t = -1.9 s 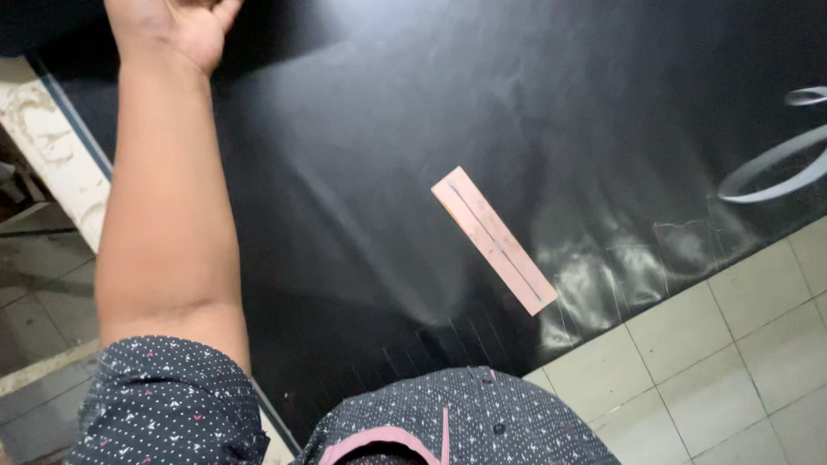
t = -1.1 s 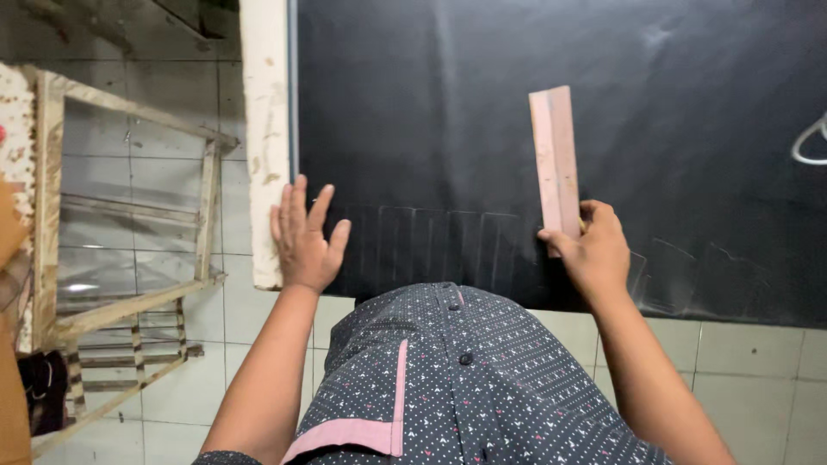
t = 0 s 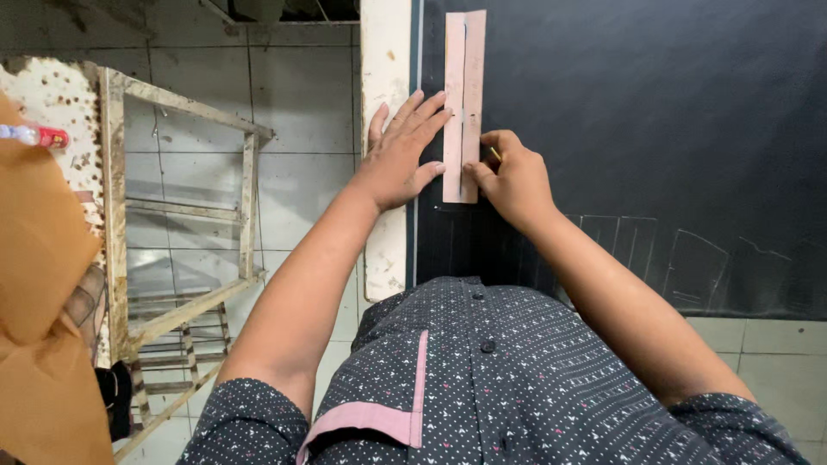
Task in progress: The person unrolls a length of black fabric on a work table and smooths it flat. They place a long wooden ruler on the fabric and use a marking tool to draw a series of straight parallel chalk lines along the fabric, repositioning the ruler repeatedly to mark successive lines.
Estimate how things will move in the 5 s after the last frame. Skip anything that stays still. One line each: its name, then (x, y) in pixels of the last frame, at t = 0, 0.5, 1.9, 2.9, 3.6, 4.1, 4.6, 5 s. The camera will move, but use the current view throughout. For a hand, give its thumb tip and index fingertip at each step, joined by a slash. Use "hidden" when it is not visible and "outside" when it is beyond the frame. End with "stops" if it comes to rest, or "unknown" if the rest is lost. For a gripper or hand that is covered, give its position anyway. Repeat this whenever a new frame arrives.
thin yellow marking tool: (495, 154) (497, 178) (487, 196) (496, 191) (503, 109) (500, 54) (501, 47) (454, 110)
left hand: (439, 172)/(446, 115) (437, 176)/(444, 114) (435, 189)/(443, 115) (438, 188)/(445, 116) (438, 191)/(454, 151) (437, 217)/(453, 161) (429, 198)/(448, 160) (477, 192)/(469, 160)
right hand: (470, 164)/(487, 140) (473, 180)/(476, 146) (468, 210)/(470, 152) (482, 194)/(474, 152) (491, 116)/(494, 82) (484, 73)/(488, 26) (481, 70)/(487, 32) (446, 116)/(453, 110)

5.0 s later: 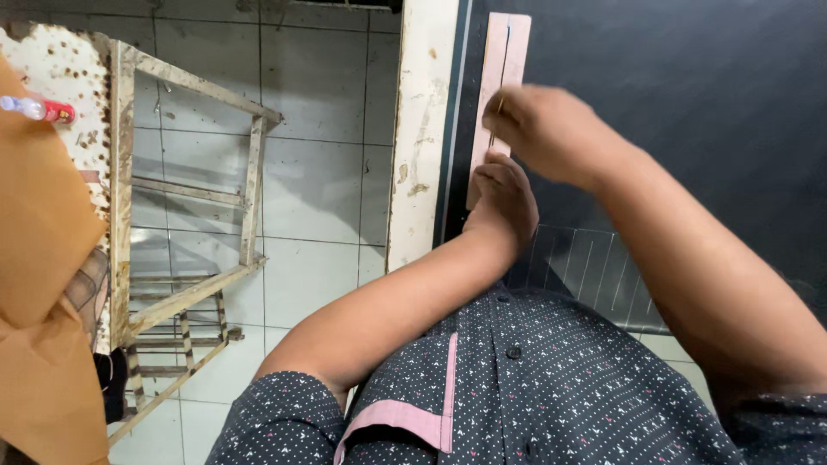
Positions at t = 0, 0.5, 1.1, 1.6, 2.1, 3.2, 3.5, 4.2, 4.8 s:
thin yellow marking tool: (498, 114) (504, 68) (513, 10) (549, 25) (521, 222) (501, 116) (542, 65) (522, 129) hidden
left hand: (506, 199)/(500, 165) (518, 193)/(516, 165) (488, 160)/(502, 107) (490, 153)/(502, 109) (493, 184)/(506, 117) (478, 126)/(501, 111) (488, 147)/(497, 107) stops
right hand: (489, 120)/(495, 113) (478, 127)/(480, 124) outside (562, 26)/(559, 27) (527, 230)/(528, 222) (506, 121)/(512, 114) (544, 66)/(547, 57) (519, 132)/(527, 128) (493, 230)/(502, 225)

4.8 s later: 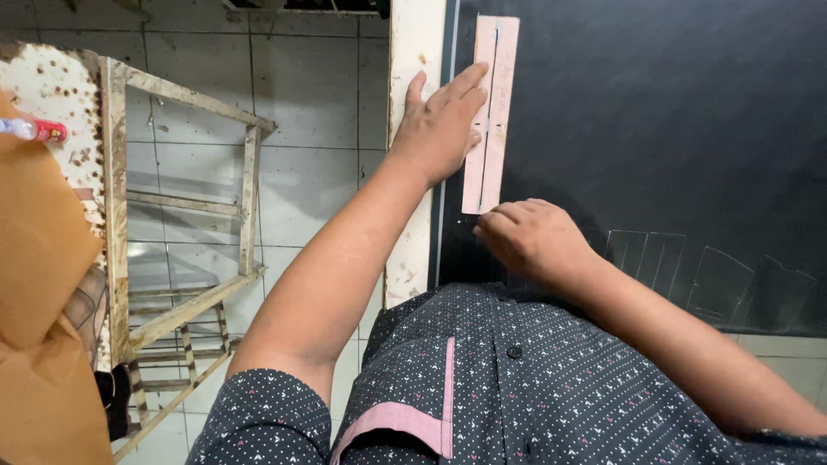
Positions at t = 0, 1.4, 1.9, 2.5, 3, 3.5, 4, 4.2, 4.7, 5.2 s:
pink slotted ruler template: (490, 116) (526, 121) stops
thin yellow marking tool: hidden hidden hidden hidden (599, 87) (547, 10) (571, 40) (580, 51) (574, 81) (576, 56)
left hand: (474, 142)/(483, 98) (495, 183)/(512, 121) (498, 184)/(512, 123) (501, 183)/(514, 127) (506, 192)/(519, 144) (505, 196)/(515, 148) (505, 195)/(517, 145) (507, 196)/(516, 146) (506, 193)/(518, 141) (508, 179)/(520, 131)
right hand: (484, 224)/(493, 219) (530, 226)/(542, 153) (531, 225)/(542, 153) (536, 219)/(543, 153) (610, 67)/(600, 66) outside/(551, 9) (592, 6)/(584, 23) (582, 55)/(579, 51) (551, 102)/(561, 63) (549, 142)/(559, 81)

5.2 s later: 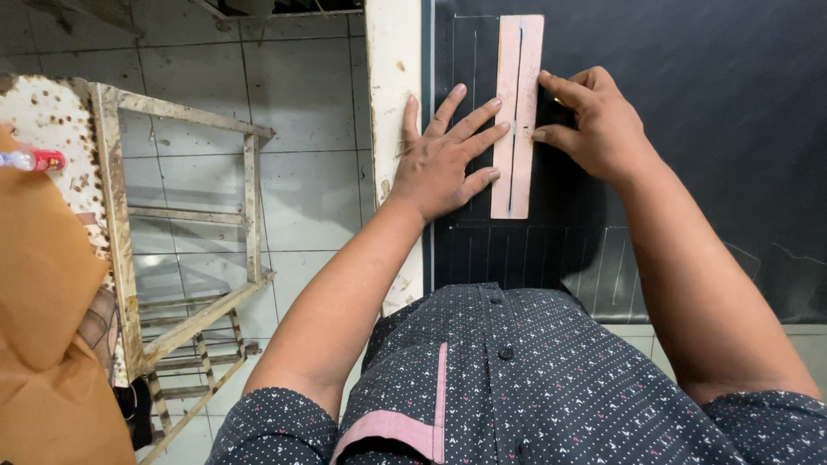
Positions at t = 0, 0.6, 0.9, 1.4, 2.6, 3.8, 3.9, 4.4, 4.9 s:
thin yellow marking tool: (559, 49) (558, 16) outside (544, 11) (548, 229) (551, 45) (547, 38) (549, 131) (651, 220)
left hand: (499, 178)/(507, 129) (499, 179)/(505, 132) (498, 179)/(503, 133) (499, 180)/(505, 131) (499, 178)/(507, 130) (500, 181)/(506, 134) (501, 180)/(505, 133) (499, 175)/(505, 129) (495, 161)/(498, 110)
right hand: (538, 137)/(544, 75) (559, 72)/(559, 60) outside (554, 5)/(554, 5) (543, 238)/(542, 227) (550, 52)/(550, 42) (545, 42)/(545, 33) (557, 120)/(561, 120) (654, 218)/(664, 201)

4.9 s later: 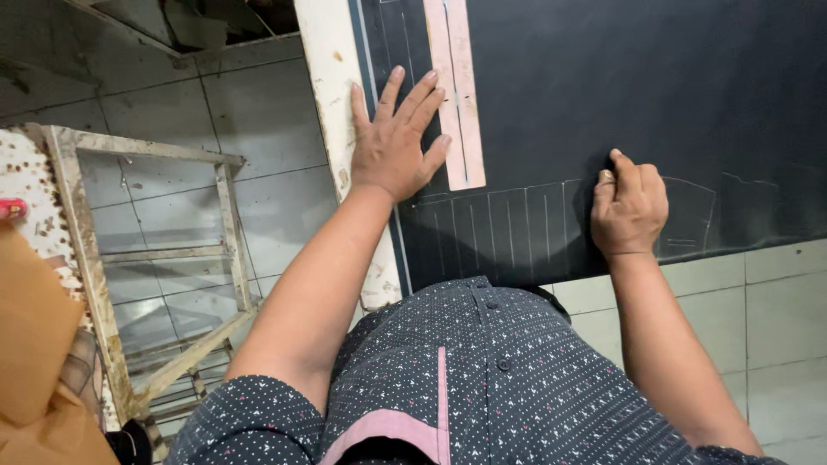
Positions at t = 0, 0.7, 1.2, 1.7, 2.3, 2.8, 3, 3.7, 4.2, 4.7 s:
pink slotted ruler template: (455, 90) (455, 90) (455, 90) (494, 80) (493, 81) (490, 82) (489, 83) (485, 85) stops
thin yellow marking tool: (606, 176) (595, 173) (594, 176) (528, 154) (531, 159) (528, 159) (529, 159) (526, 160) (525, 160) (543, 73)
left hand: (446, 141)/(439, 92) (435, 139)/(427, 91) (429, 150)/(427, 93) (473, 146)/(472, 85) (472, 146)/(468, 87) (473, 148)/(472, 82) (475, 148)/(470, 80) (473, 148)/(466, 81) (473, 149)/(468, 82) (472, 151)/(473, 90)
right hand: (609, 173)/(615, 155) (595, 171)/(603, 150) (589, 173)/(596, 153) (515, 175)/(518, 135) (518, 179)/(520, 137) (516, 184)/(513, 140) (515, 183)/(513, 139) (513, 183)/(509, 142) (511, 183)/(508, 141) (541, 54)/(534, 52)

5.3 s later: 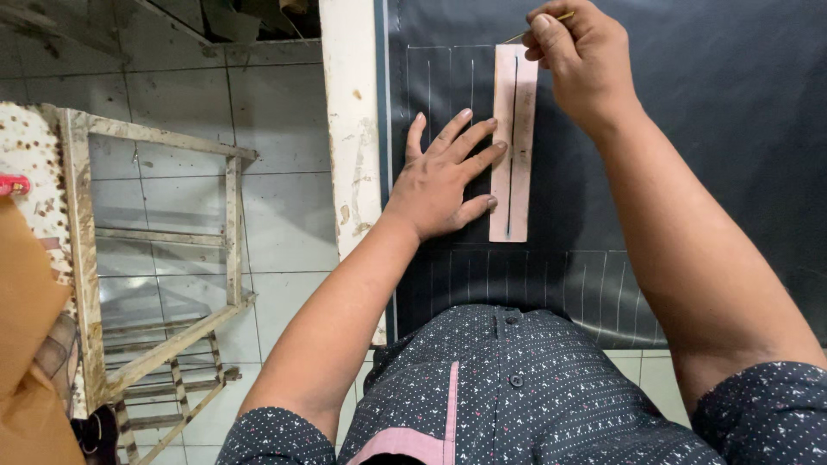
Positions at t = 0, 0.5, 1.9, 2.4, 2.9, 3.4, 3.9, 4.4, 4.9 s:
pink slotted ruler template: (513, 145) (513, 145) (513, 145) (513, 145) (513, 145) (513, 145) (513, 145) (532, 113) (565, 139)
thin yellow marking tool: (538, 28) (549, 38) (524, 238) (523, 224) (542, 62) (530, 84) hidden hidden hidden
left hand: (491, 206)/(501, 148) (492, 204)/(501, 146) (493, 205)/(503, 148) (493, 206)/(504, 148) (494, 206)/(504, 149) (494, 205)/(504, 149) (494, 205)/(497, 144) (492, 194)/(485, 121) (497, 192)/(508, 132)
right hand: (542, 20)/(532, 20) (558, 31)/(560, 33) (526, 252)/(523, 241) (523, 223)/(526, 215) (549, 69)/(549, 64) (530, 93)/(534, 91) (555, 90)/(561, 58) (572, 26)/(577, 12) (561, 236)/(562, 227)

